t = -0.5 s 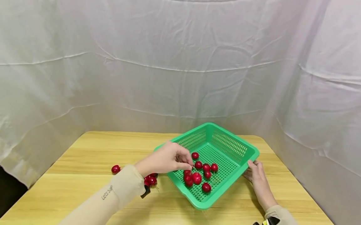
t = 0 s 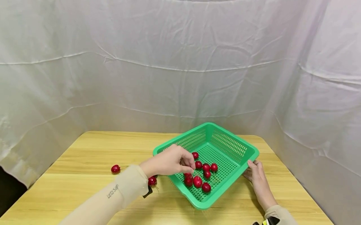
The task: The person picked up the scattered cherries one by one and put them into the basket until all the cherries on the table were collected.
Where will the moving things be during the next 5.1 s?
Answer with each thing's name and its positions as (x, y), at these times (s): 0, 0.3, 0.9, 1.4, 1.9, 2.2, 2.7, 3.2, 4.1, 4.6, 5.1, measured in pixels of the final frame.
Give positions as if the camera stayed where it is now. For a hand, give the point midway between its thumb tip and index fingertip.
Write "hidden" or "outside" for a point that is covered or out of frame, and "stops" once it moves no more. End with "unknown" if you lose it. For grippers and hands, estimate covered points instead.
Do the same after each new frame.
pair of red cherries: (193, 182) (193, 183) (197, 193) stops
left hand: (194, 172) (194, 175) (194, 176) (191, 170) (177, 162) (166, 161) (148, 171) (134, 190) (132, 192) (131, 189) (131, 183)

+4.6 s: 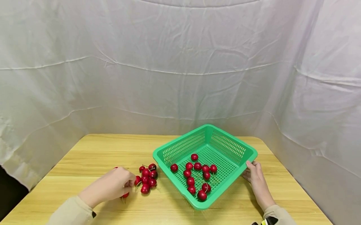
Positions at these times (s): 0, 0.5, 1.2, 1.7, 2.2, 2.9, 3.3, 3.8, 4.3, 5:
pair of red cherries: (141, 185) (140, 184) (138, 181) (139, 176) (141, 167) (163, 148) (173, 149) (180, 158) (179, 167) (177, 172)
left hand: (132, 190) (132, 184) (131, 177) (131, 173) (132, 164) (152, 146) (164, 148) (172, 154) (176, 159) (178, 162)

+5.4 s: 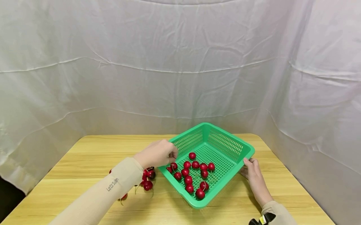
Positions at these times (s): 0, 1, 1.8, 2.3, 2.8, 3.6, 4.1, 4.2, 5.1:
single red cherry: (124, 196) (124, 196) (124, 196) (124, 196) (123, 191) (119, 189) (126, 182) (128, 180) (141, 167)
left hand: (175, 161) (158, 153) (140, 178) (127, 202) (121, 209) (123, 202) (121, 200) (119, 198) (132, 168)

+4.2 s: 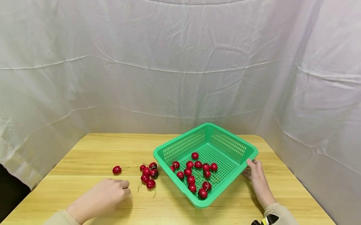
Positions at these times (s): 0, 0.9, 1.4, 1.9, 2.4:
single red cherry: (131, 178) (145, 165) (161, 155) (178, 145) (195, 142)
left hand: (122, 196) (135, 166) (150, 156) (169, 144) (187, 139)

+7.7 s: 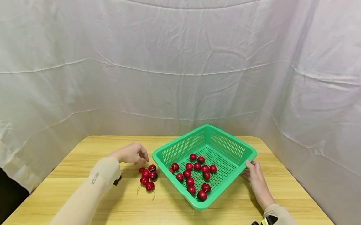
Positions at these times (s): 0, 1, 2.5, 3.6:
single red cherry: (153, 176) (154, 176) (152, 169) (161, 140)

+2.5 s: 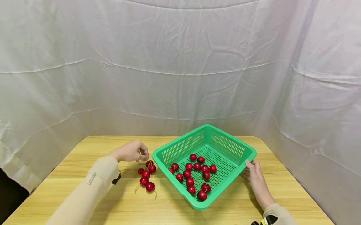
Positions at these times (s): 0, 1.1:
single red cherry: (152, 169) (161, 140)
left hand: (147, 159) (154, 135)

